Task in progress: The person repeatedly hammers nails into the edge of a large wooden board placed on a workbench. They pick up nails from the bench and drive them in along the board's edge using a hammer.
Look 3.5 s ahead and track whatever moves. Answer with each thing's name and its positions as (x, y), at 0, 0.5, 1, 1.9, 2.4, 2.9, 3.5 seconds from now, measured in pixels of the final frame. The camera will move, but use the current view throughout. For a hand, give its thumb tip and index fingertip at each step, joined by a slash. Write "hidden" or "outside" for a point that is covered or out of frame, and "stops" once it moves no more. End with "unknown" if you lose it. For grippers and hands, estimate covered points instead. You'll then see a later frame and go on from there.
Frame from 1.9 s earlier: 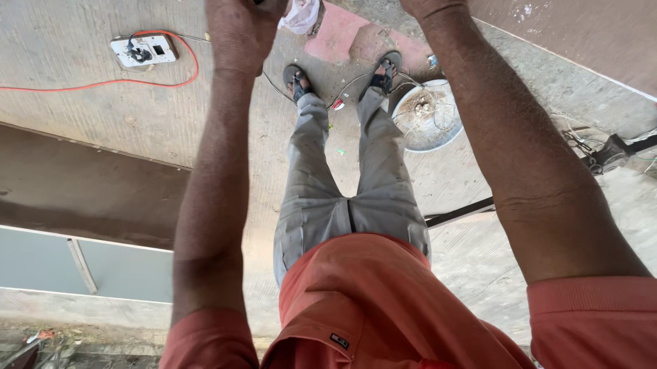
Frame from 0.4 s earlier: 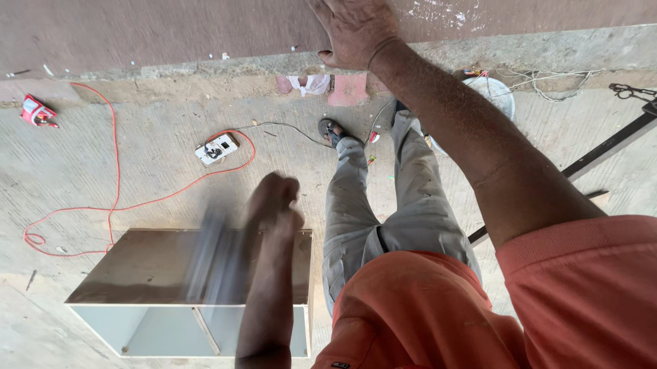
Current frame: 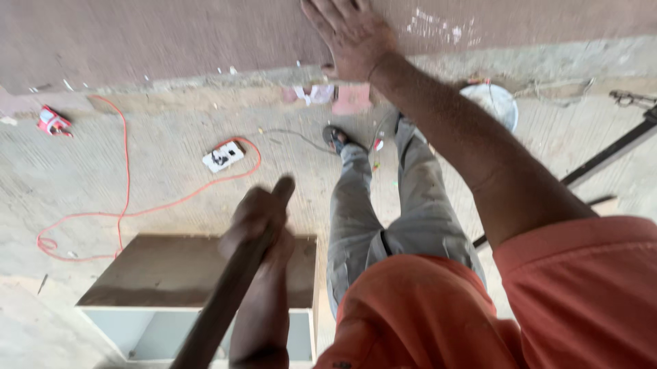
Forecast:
claw hammer with dark wooden handle: (231, 287) (259, 227) (293, 127) (324, 172) (369, 119) (368, 117) (389, 191)
left hand: (280, 212)/(276, 212) (303, 180)/(298, 187) (297, 164)/(299, 164) (317, 175)/(333, 168) (364, 122)/(383, 119) (372, 116)/(392, 115) (400, 190)/(403, 201)
right hand: (320, 75)/outside (321, 72)/(307, 1) (319, 73)/(304, 3) (364, 38)/outside (368, 30)/outside (357, 36)/outside (389, 78)/(374, 35)

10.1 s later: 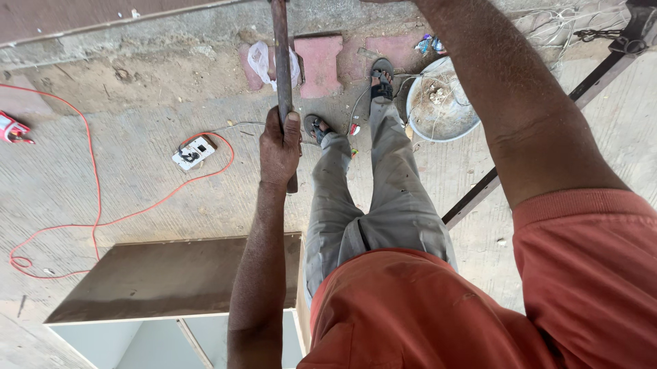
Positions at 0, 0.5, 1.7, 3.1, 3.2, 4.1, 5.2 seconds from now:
claw hammer with dark wooden handle: (283, 77) (287, 85) (269, 79) (255, 75) (237, 78) (215, 24) (182, 40)
left hand: (294, 113)/(294, 113) (298, 130)/(303, 130) (278, 116)/(285, 127) (259, 113)/(264, 121) (247, 107)/(253, 113) (221, 34)/(204, 83) (189, 48)/(173, 94)

